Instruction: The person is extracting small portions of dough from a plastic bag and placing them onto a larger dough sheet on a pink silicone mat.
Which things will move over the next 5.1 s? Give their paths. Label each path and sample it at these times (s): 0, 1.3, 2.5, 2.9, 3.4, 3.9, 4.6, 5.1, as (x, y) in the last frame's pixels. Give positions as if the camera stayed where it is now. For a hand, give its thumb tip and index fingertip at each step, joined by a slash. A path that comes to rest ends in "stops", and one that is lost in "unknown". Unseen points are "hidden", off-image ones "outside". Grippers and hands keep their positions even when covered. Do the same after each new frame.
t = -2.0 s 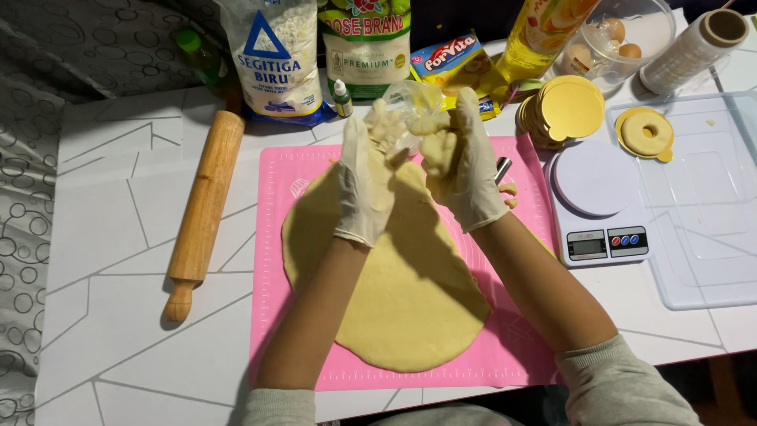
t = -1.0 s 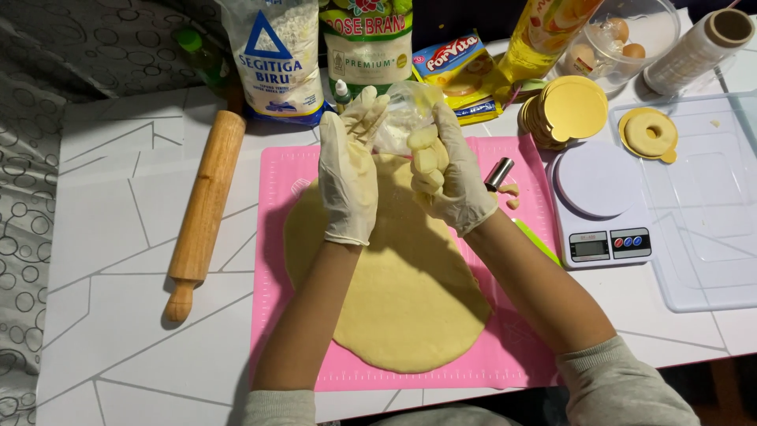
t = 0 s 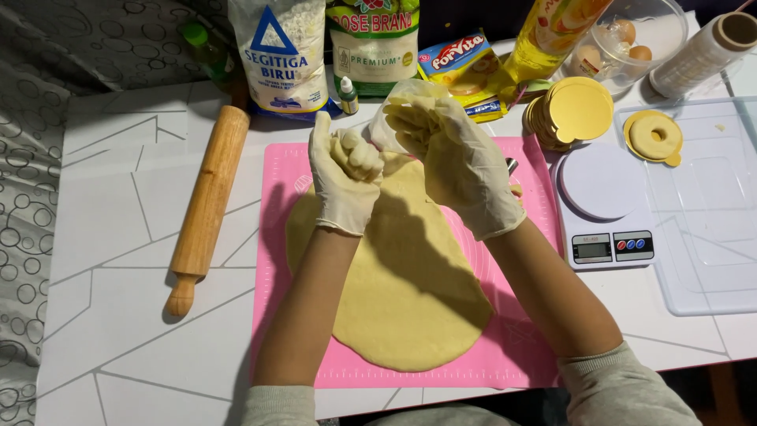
small pale yellow dough piece: (348, 155) (415, 141) (435, 147) (430, 150) (384, 155) (360, 156) (424, 145) (376, 153)
left hand: (316, 113)/(352, 136) (349, 118)/(384, 99) (338, 130)/(328, 120) (321, 106)/(364, 86) (351, 120)/(382, 106) (321, 117)/(363, 113) (330, 109)/(364, 87) (348, 120)/(382, 104)
right hand: (438, 103)/(403, 101) (438, 86)/(414, 109) (454, 103)/(405, 109) (444, 101)/(405, 110) (452, 85)/(401, 89) (416, 100)/(386, 105) (429, 106)/(396, 118) (429, 102)/(410, 89)

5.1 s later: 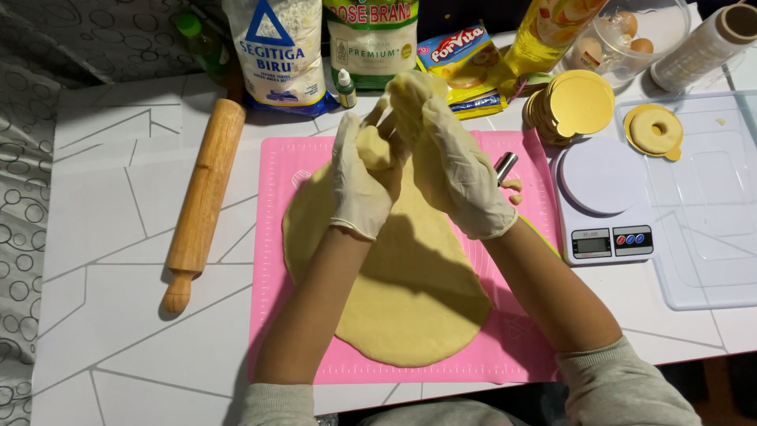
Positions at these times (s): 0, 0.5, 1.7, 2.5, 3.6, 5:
small pale yellow dough piece: (375, 148) (361, 156) (378, 139) (408, 141) (357, 153) (437, 153)
left hand: (346, 115)/(381, 99) (334, 107)/(376, 134) (353, 108)/(384, 93) (375, 112)/(383, 82) (317, 113)/(369, 124) (338, 101)/(374, 79)
right hand: (428, 96)/(409, 83) (414, 110)/(399, 105) (421, 90)/(415, 111) (420, 105)/(399, 112) (446, 88)/(420, 67) (442, 94)/(413, 99)

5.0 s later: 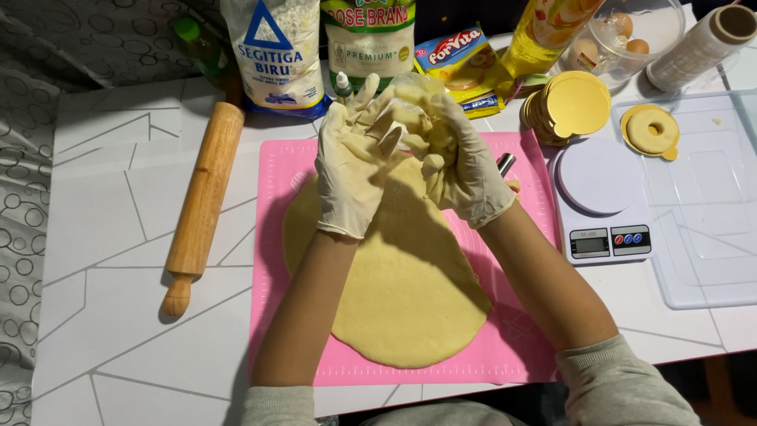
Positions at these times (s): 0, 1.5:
small pale yellow dough piece: (435, 154) (365, 153)
left hand: (336, 104)/(372, 81) (346, 100)/(374, 125)
right hand: (439, 95)/(411, 100) (450, 94)/(420, 80)

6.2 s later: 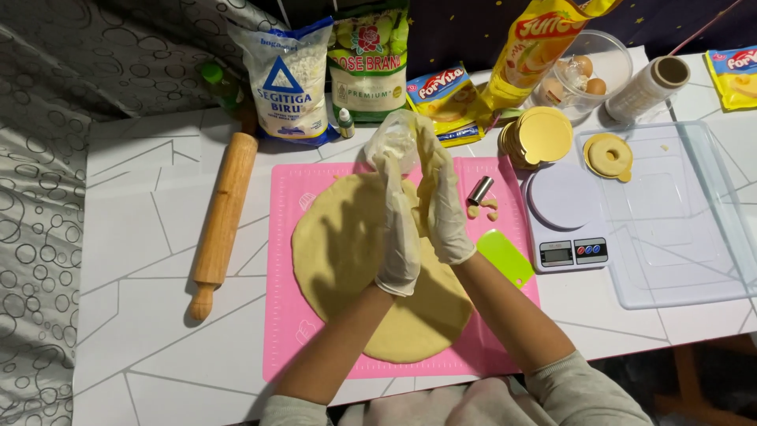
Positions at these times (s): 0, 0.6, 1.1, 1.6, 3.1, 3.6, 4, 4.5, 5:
small pale yellow dough piece: (416, 211) (392, 197) (419, 221) (418, 225) (417, 219) (397, 217) (368, 210) (371, 209) (376, 214)
left hand: (414, 202)/(388, 163) (375, 175)/(362, 140) (393, 185)/(381, 149) (386, 193)/(383, 156) (389, 172)/(392, 148) (369, 168)/(389, 150) (342, 140)/(387, 133) (352, 157)/(395, 143) (350, 158)/(405, 139)
right hand: (435, 151)/(424, 129) (442, 194)/(409, 158) (440, 162)/(429, 138) (403, 198)/(430, 127) (425, 167)/(413, 143) (413, 179)/(411, 143) (385, 215)/(392, 160) (394, 196)/(391, 174) (394, 231)/(388, 206)

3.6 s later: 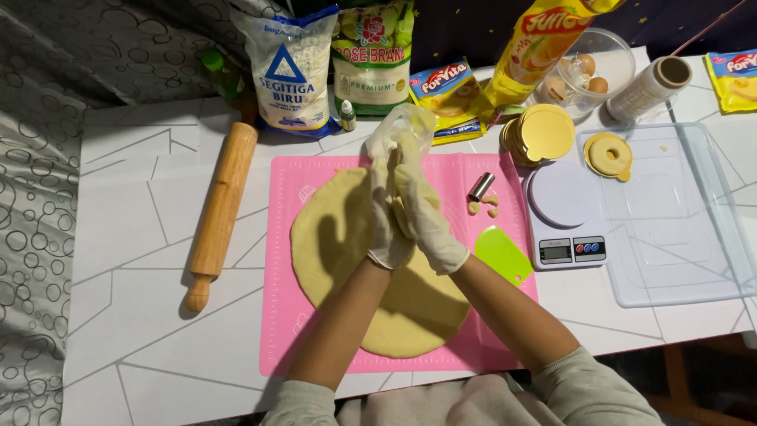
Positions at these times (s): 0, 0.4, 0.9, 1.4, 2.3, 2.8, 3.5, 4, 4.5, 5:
small pale yellow dough piece: (401, 213) (371, 206) (374, 205) (378, 210) (380, 207) (381, 214) (391, 214) (387, 213) (387, 218) (406, 215)
left hand: (373, 163)/(393, 145) (346, 134)/(393, 127) (355, 151)/(399, 138) (353, 152)/(410, 134) (358, 161)/(399, 145) (368, 156)/(398, 150) (374, 167)/(415, 150) (366, 168)/(402, 159) (362, 171)/(387, 167) (354, 164)/(387, 170)
right hand: (418, 175)/(416, 137) (390, 212)/(397, 155) (398, 192)/(395, 170) (396, 228)/(390, 202) (390, 239)/(400, 199) (396, 254)/(385, 214) (378, 242)/(386, 202) (382, 233)/(388, 193) (408, 218)/(410, 220) (413, 195)/(414, 191)

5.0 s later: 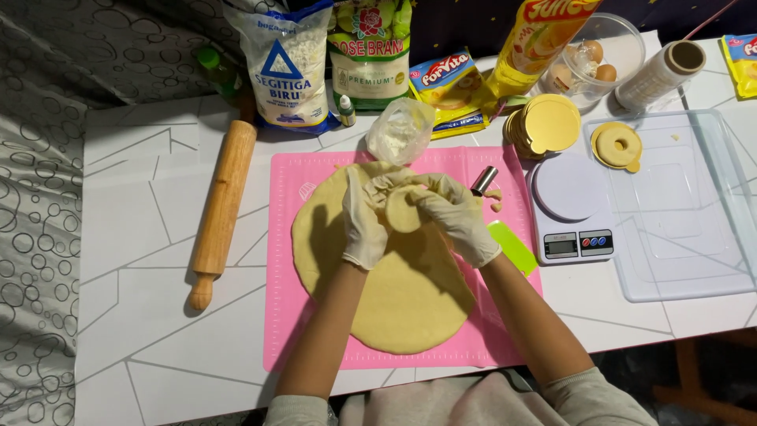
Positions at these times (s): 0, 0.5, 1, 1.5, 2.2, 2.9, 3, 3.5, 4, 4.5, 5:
small pale yellow dough piece: (405, 209) (407, 198) (409, 191) (411, 192) (407, 181) (413, 166) (414, 162) (413, 157) (415, 158) (412, 156) (411, 147)
left hand: (351, 159)/(385, 164) (400, 194)/(396, 176) (405, 182)/(401, 169) (413, 176)/(409, 166) (391, 171)/(390, 169) (412, 138)/(411, 135) (409, 138)/(406, 133) (403, 138)/(410, 126) (415, 134)/(419, 131) (394, 143)/(399, 126) (402, 138)/(396, 126)
right hand: (411, 189)/(413, 185) (423, 173)/(425, 172) (411, 182)/(414, 181) (413, 177)/(417, 176) (420, 164)/(417, 169) (410, 151)/(415, 151) (417, 145)/(419, 148) (416, 146)/(414, 142) (407, 143)/(406, 137) stops

